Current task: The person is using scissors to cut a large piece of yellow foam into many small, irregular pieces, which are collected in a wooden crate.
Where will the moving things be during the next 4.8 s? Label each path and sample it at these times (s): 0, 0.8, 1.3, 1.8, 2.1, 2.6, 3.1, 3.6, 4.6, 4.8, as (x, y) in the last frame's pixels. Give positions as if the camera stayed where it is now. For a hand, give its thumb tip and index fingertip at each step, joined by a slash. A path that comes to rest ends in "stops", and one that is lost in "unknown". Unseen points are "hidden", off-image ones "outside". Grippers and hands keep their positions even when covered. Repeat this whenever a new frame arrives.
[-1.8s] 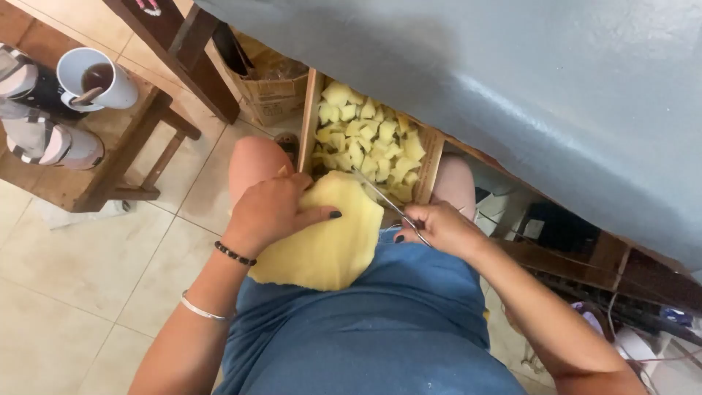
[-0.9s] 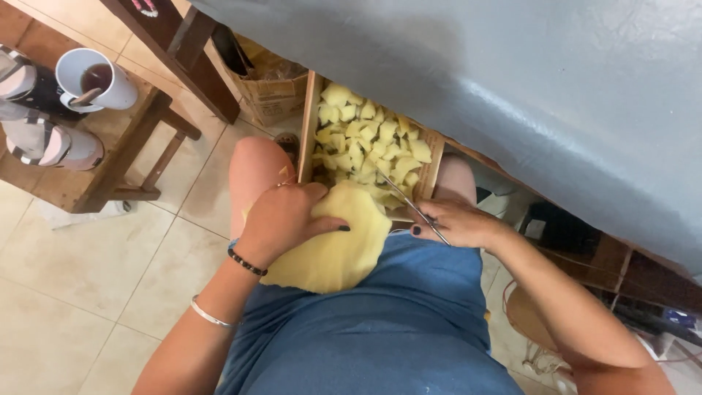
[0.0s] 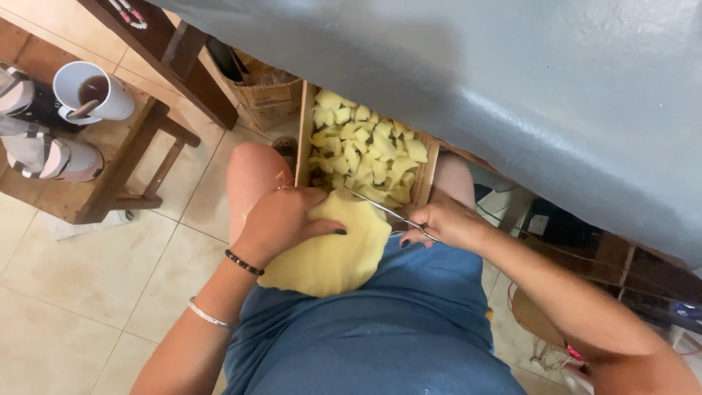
large yellow foam piece: (329, 248) (323, 248) (319, 244) (317, 244) (316, 245) (321, 249) (321, 243) (324, 249) (345, 249) (345, 246)
metal scissors: (397, 216) (385, 231) (416, 223) (380, 235) (390, 227) (376, 232) (391, 222) (372, 216) (396, 224) (392, 224)
left hand: (342, 233)/(325, 205) (335, 221)/(332, 196) (332, 231)/(319, 190) (330, 231)/(319, 193) (326, 229)/(316, 194) (337, 237)/(331, 201) (329, 236)/(327, 188) (326, 233)/(321, 158) (346, 243)/(325, 211) (347, 237)/(327, 208)
right hand: (403, 240)/(418, 240) (386, 257)/(409, 249) (411, 251)/(422, 237) (374, 262)/(394, 257) (390, 255)/(399, 254) (374, 260)/(395, 247) (389, 249)/(398, 250) (374, 247)/(397, 226) (412, 266)/(419, 233) (395, 257)/(413, 235)

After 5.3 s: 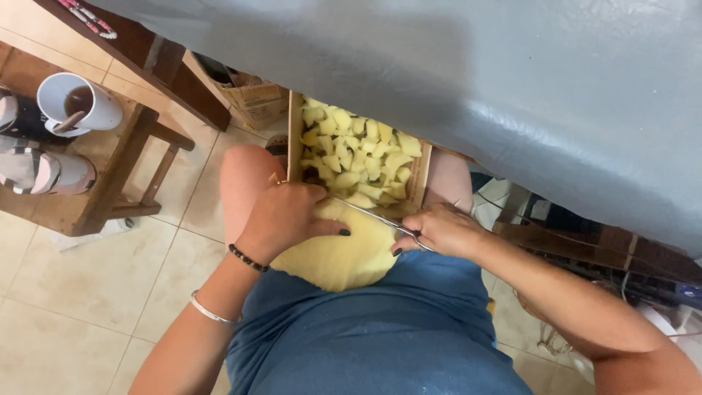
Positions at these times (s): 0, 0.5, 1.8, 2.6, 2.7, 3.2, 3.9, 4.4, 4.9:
large yellow foam piece: (337, 247) (312, 237) (300, 251) (304, 241) (305, 236) (316, 233) (312, 225) (321, 220) (322, 224)
metal scissors: (389, 223) (420, 204) (369, 217) (359, 180) (388, 186) (377, 221) (397, 219) (379, 225) (387, 217)
left hand: (343, 232)/(320, 208) (289, 241)/(273, 202) (290, 301)/(223, 238) (323, 288)/(332, 201) (332, 271)/(324, 191) (360, 246)/(327, 174) (349, 240)/(310, 167) (354, 240)/(320, 167) (354, 245)/(335, 169)
right hand: (396, 248)/(418, 241) (421, 242)/(432, 236) (360, 247)/(362, 243) (357, 223)/(367, 209) (383, 232)/(389, 209) (376, 265)/(398, 250) (392, 253)/(401, 248) (371, 252)/(384, 253) (378, 259)/(403, 241)

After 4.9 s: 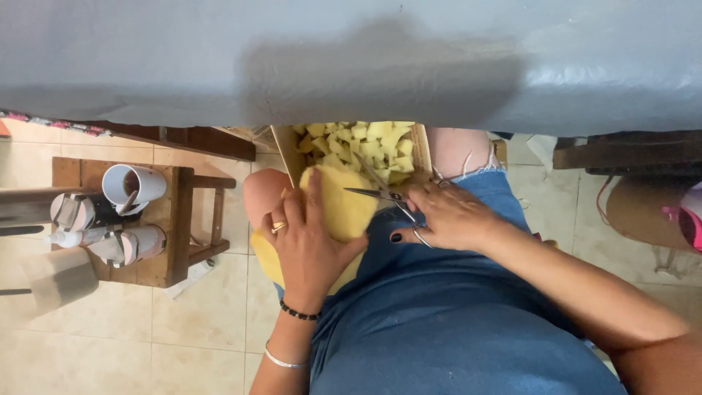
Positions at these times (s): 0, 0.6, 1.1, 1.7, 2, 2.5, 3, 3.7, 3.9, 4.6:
left hand: (361, 233)/(313, 171) (357, 240)/(323, 175) (355, 259)/(324, 193) (344, 251)/(310, 181) (348, 252)/(318, 180) (361, 255)/(317, 187) (362, 251)/(312, 187) (338, 259)/(314, 180) (336, 255)/(313, 188) (327, 250)/(301, 180)
right hand: (391, 239)/(415, 213) (398, 228)/(423, 225) (401, 240)/(423, 220) (400, 226)/(419, 220) (409, 216)/(426, 216) (390, 224)/(408, 193) (402, 207)/(411, 211) (410, 232)/(432, 204) (404, 242)/(420, 214) (401, 221)/(419, 220)

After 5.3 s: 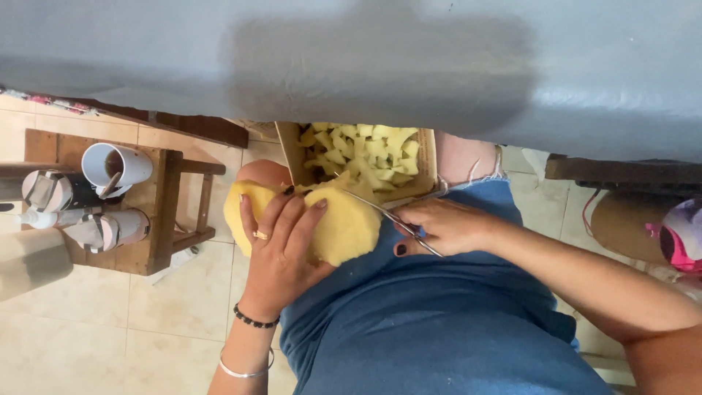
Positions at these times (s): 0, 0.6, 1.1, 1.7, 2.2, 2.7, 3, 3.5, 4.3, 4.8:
large yellow foam piece: (309, 223) (329, 233) (302, 220) (318, 221) (311, 217) (315, 222) (313, 221) (311, 224) (311, 219) (315, 224)
metal scissors: (392, 217) (388, 216) (388, 209) (393, 234) (384, 210) (373, 202) (379, 204) (393, 205) (386, 203) (385, 229)
left hand: (336, 242)/(324, 200) (350, 260)/(338, 212) (330, 242)/(297, 195) (356, 242)/(327, 196) (346, 228)/(317, 187) (358, 229)/(320, 182) (356, 231)/(313, 177) (345, 249)/(300, 180) (343, 250)/(304, 182) (343, 255)/(318, 192)
right hand: (394, 253)/(409, 235) (389, 251)/(409, 231) (390, 236)/(408, 235) (385, 264)/(396, 248) (385, 237)/(402, 241) (381, 238)/(409, 222) (391, 228)/(403, 227) (393, 241)/(414, 218) (391, 229)/(413, 234) (382, 261)/(405, 247)

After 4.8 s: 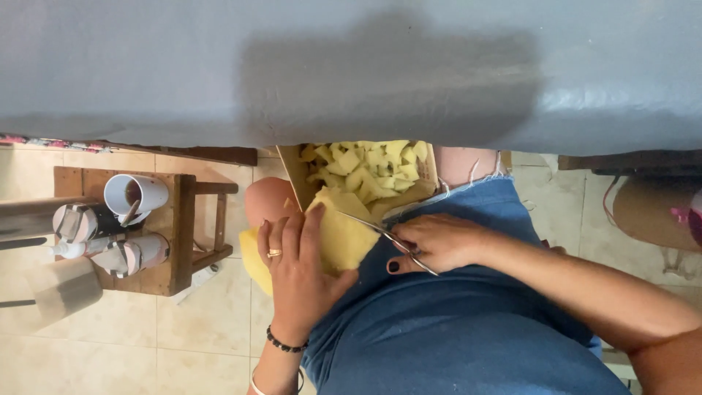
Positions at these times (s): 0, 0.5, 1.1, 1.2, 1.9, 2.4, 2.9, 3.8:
large yellow foam piece: (318, 238) (315, 229) (324, 236) (323, 234) (329, 268) (347, 4) outside (377, 73)
metal scissors: (389, 237) (390, 233) (384, 226) (382, 224) (450, 201) (473, 238) (517, 229) (529, 261)
left hand: (348, 266)/(319, 207) (350, 258)/(310, 198) (356, 270)/(317, 206) (355, 271)/(316, 203) (351, 321)/(331, 228) unknown
right hand: (388, 269)/(411, 253) (394, 259)/(401, 265) (385, 254)/(406, 245) (383, 253)/(412, 254) (454, 239)/(455, 232) (467, 271)/(466, 263) (505, 270)/(500, 259) (516, 302)/(491, 272)

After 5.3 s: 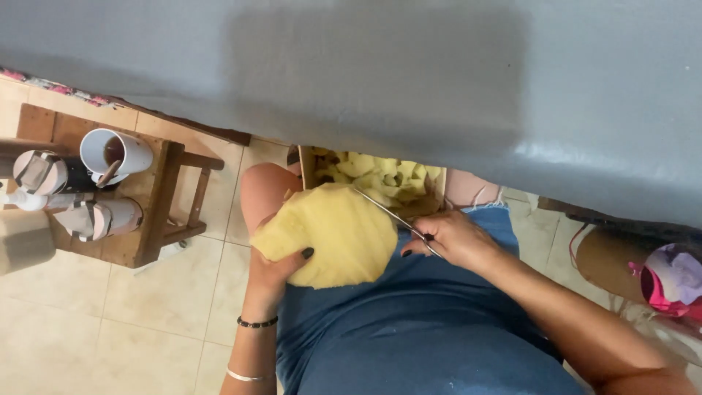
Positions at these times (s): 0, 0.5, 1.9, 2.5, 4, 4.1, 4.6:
large yellow foam piece: (327, 236) (334, 240) (332, 239) (339, 244) (351, 243) (358, 244) (360, 235)
metal scissors: (404, 223) (400, 215) (399, 224) (391, 229) (429, 218) (410, 232) (412, 232)
left hand: (318, 249)/(286, 204) (323, 260)/(296, 215) (321, 261)/(301, 215) (328, 261)/(311, 212) (335, 246)/(331, 212) (346, 251)/(342, 212) (344, 236)/(343, 196)
right hand: (405, 251)/(421, 248) (409, 257)/(423, 213) (403, 249)/(423, 242) (401, 259)/(424, 240) (438, 262)/(445, 224) (429, 285)/(428, 234) (416, 261)/(435, 253)

